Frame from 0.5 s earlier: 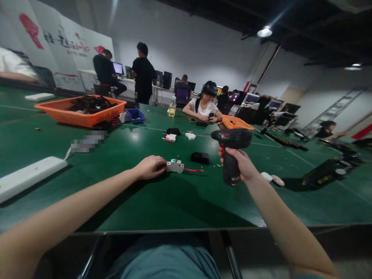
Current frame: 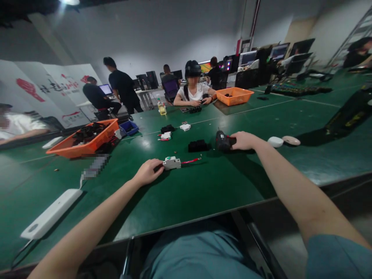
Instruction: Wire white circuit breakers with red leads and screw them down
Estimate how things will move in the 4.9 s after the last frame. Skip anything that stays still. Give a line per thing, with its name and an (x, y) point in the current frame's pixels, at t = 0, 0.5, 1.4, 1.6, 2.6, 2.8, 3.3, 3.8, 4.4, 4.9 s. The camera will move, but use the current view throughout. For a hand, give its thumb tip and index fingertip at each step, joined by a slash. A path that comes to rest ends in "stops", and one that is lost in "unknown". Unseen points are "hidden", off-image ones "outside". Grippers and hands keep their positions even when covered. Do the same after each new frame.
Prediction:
black cordless drill: (226, 143) (228, 143) (234, 145) stops
white circuit breaker with red leads: (171, 163) (172, 163) (172, 164) (172, 163) (171, 163) (172, 162) (172, 162) (174, 162) (168, 167) (160, 172)
left hand: (164, 168)/(165, 166) (164, 168)/(165, 165) (162, 165)/(166, 163) (163, 166)/(166, 163) (164, 168)/(166, 161) (164, 168)/(166, 162) (164, 167)/(166, 162) (175, 162)/(177, 154) (177, 169)/(177, 167) (168, 171)/(168, 171)
right hand: (231, 149)/(231, 143) (232, 150)/(232, 145) (208, 149)/(205, 144) (201, 160)/(198, 154) (194, 163)/(192, 163) (194, 164)/(192, 163) (195, 166)/(191, 159) (195, 163)/(193, 162) (189, 167)/(186, 166) (195, 154)/(193, 143)

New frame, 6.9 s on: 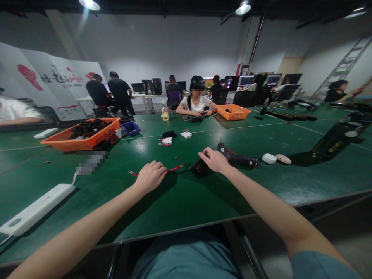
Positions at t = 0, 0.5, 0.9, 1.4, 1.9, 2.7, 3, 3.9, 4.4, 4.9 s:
black plastic housing: (200, 167) (199, 169) (199, 170) (195, 168) (190, 166) (188, 170) (189, 171) stops
right hand: (199, 153)/(204, 156) (198, 155)/(203, 165) (198, 158)/(197, 158) (191, 166)/(195, 162) (192, 160)/(190, 163) (185, 166)/(189, 167) (185, 166)/(190, 169) (189, 165)/(189, 167) (189, 167)/(186, 164) (197, 161)/(191, 161)

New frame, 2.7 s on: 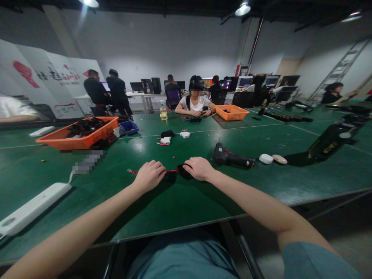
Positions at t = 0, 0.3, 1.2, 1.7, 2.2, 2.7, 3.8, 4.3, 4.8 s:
right hand: (183, 166)/(187, 167) (183, 166)/(187, 168) (187, 164)/(187, 167) (187, 166)/(184, 164) (194, 161)/(189, 161) (194, 161)/(189, 163) outside unknown

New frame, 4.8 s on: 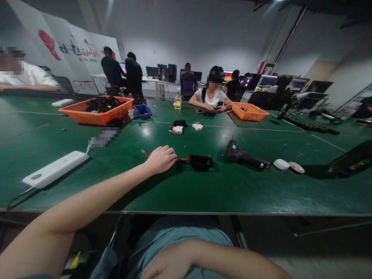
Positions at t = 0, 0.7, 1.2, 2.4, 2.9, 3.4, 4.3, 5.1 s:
small metal screw: (185, 146) (197, 144) (208, 142) (211, 148) (210, 147) hidden hidden hidden
right hand: outside (188, 146)/(183, 146) (209, 144)/(206, 143) (212, 151)/(209, 148) (212, 149)/(209, 148) (201, 156)/(199, 155) (198, 159)/(197, 159) (196, 160)/(197, 161)

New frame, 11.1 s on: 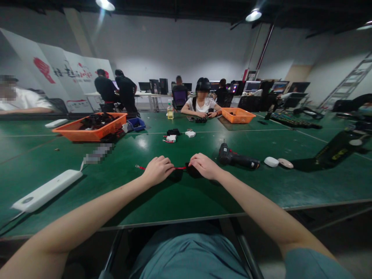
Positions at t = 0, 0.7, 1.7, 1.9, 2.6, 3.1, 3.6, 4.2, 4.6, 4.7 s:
right hand: (191, 161)/(190, 167) (191, 162)/(190, 167) (191, 163)/(190, 167) (191, 163)/(190, 167) (190, 163)/(190, 167) (190, 163)/(190, 168) (191, 164)/(191, 169) (193, 161)/(192, 164) (228, 159)/(225, 148) (230, 162)/(227, 152)

